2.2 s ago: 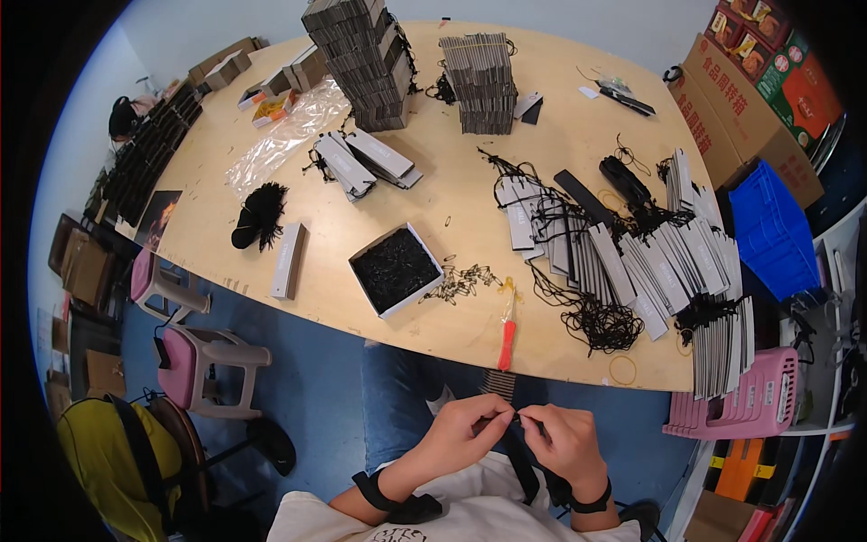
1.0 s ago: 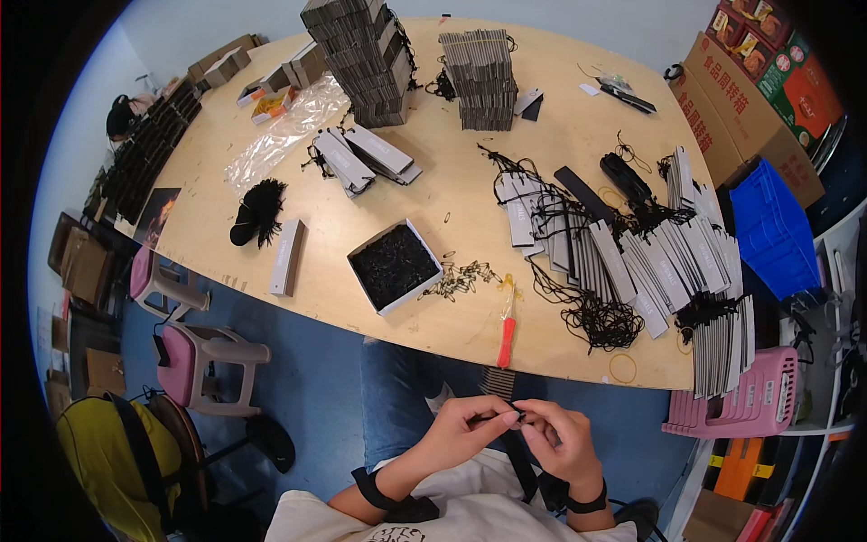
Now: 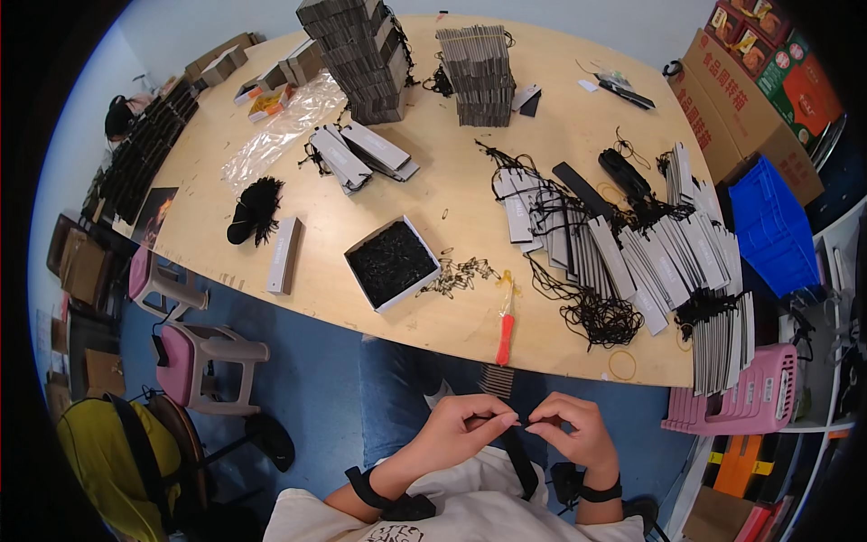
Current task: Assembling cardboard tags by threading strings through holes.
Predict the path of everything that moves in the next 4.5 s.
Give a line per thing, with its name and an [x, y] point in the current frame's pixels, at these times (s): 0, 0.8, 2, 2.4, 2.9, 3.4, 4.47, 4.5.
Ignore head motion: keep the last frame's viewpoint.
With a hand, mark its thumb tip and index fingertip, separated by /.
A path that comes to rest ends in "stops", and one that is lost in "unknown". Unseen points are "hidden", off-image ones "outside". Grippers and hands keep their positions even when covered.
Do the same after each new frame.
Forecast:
black string: [522, 425] [523, 417] [524, 422] [522, 421] [524, 417] [524, 414] [524, 406] [524, 407]
left hand: [508, 420]/[511, 421] [509, 421]/[513, 415] [516, 426]/[520, 417] [513, 425]/[519, 417] [516, 423]/[520, 416] [518, 419]/[521, 409] stops

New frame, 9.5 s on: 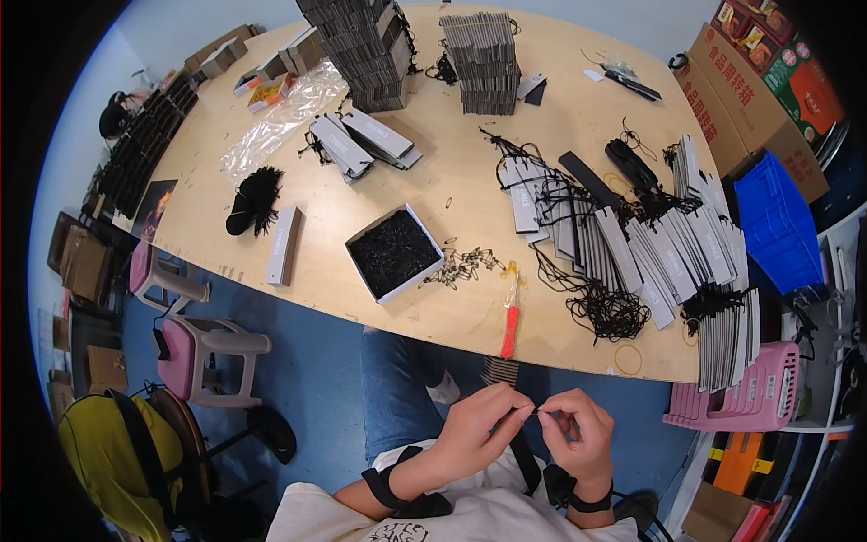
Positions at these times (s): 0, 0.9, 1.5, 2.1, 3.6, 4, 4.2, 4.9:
right hand: [542, 415]/[548, 410] [543, 415]/[549, 411] [543, 413]/[548, 411] [543, 415]/[547, 410] [547, 417]/[552, 416] [548, 415]/[551, 410] [548, 412]/[551, 409] [533, 426]/[535, 396]

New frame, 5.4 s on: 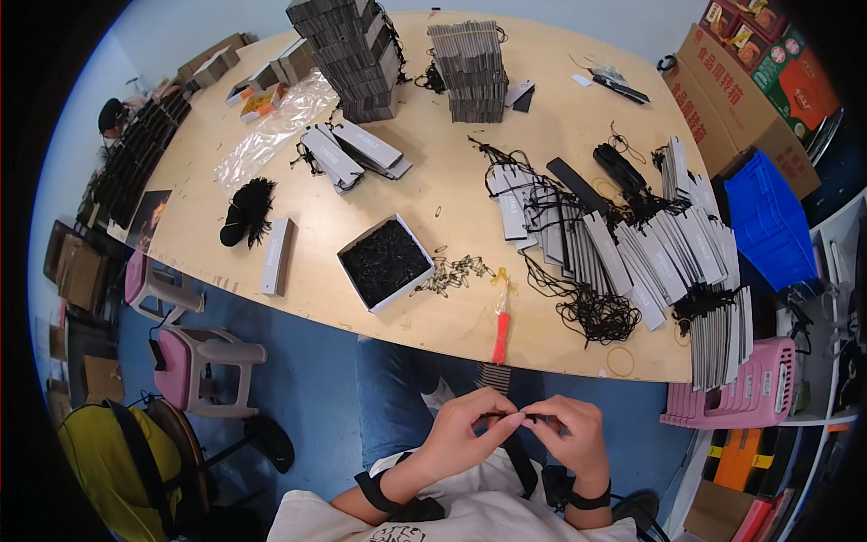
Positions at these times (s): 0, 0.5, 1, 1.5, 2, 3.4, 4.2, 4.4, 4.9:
black string: [524, 416] [529, 416] [529, 415] [530, 413] [529, 412] [527, 433] [525, 404] [526, 401] [523, 395]
left hand: [517, 418]/[517, 412] [516, 423]/[519, 413] [517, 423]/[521, 413] [520, 422]/[521, 413] [518, 422]/[521, 413] [517, 434]/[512, 433] [485, 405]/[483, 402] [486, 403]/[486, 399] [478, 396]/[483, 390]
right hand: [525, 422]/[532, 407] [541, 419]/[543, 415] [538, 416]/[541, 411] [537, 417]/[541, 410] [541, 415]/[543, 412] [532, 437]/[536, 433] [568, 410]/[570, 408] [571, 407]/[572, 406] [560, 402]/[562, 400]

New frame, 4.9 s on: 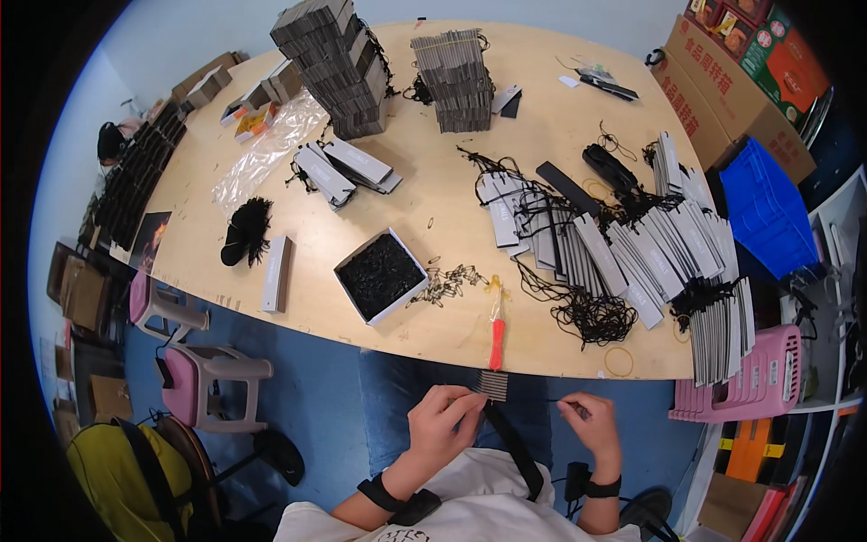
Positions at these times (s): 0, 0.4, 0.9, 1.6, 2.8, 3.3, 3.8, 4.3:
black string: [523, 400] [513, 404] [494, 408] [495, 415] [457, 412] [464, 448] [449, 363] [452, 322]
white and black cardboard tag: hidden hidden hidden hidden [499, 430] [551, 410] [543, 385] [546, 323]
left hand: [477, 403]/[482, 397] [480, 407]/[485, 400] [488, 416]/[487, 405] [491, 429]/[493, 424] [429, 384]/[432, 379] [419, 450]/[425, 446] [409, 363]/[399, 341] [412, 357]/[404, 336]
right hand: [561, 405]/[563, 403] [535, 413]/[535, 409] [536, 413]/[532, 405] [503, 421]/[503, 416] [516, 440]/[513, 430] [551, 418]/[539, 407] [537, 386]/[550, 374] [560, 331]/[555, 294]

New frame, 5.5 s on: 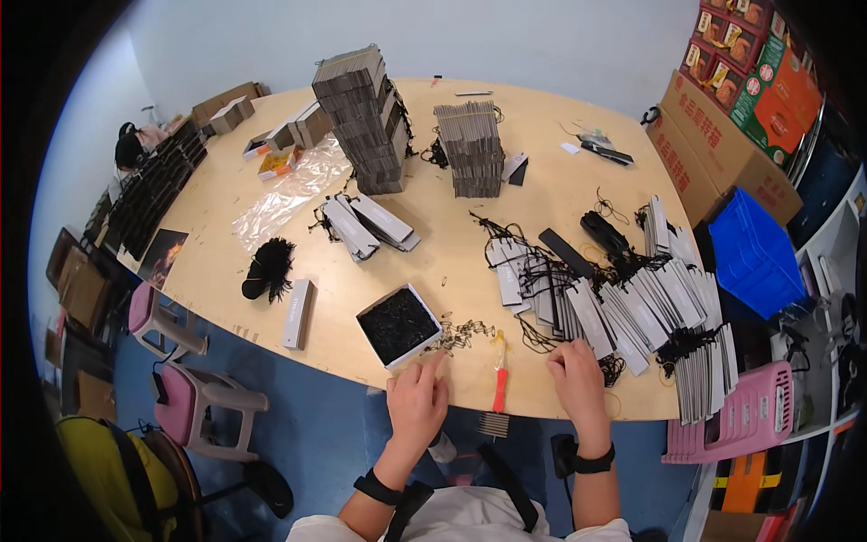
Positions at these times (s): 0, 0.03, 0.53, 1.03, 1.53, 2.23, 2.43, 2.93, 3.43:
left hand: [440, 381]/[442, 355] [440, 381]/[443, 354] [443, 381]/[445, 354] [442, 382]/[442, 358] [441, 382]/[442, 363] [425, 382]/[425, 369] [416, 372]/[418, 361] [431, 372]/[434, 357] [455, 378]/[452, 368]
right hand: [552, 364]/[556, 358] [553, 363]/[557, 357] [608, 349]/[615, 350] [594, 362]/[602, 350] [589, 376]/[593, 369] [579, 373]/[584, 373] [600, 363]/[601, 362] [592, 375]/[599, 373] [557, 395]/[563, 393]

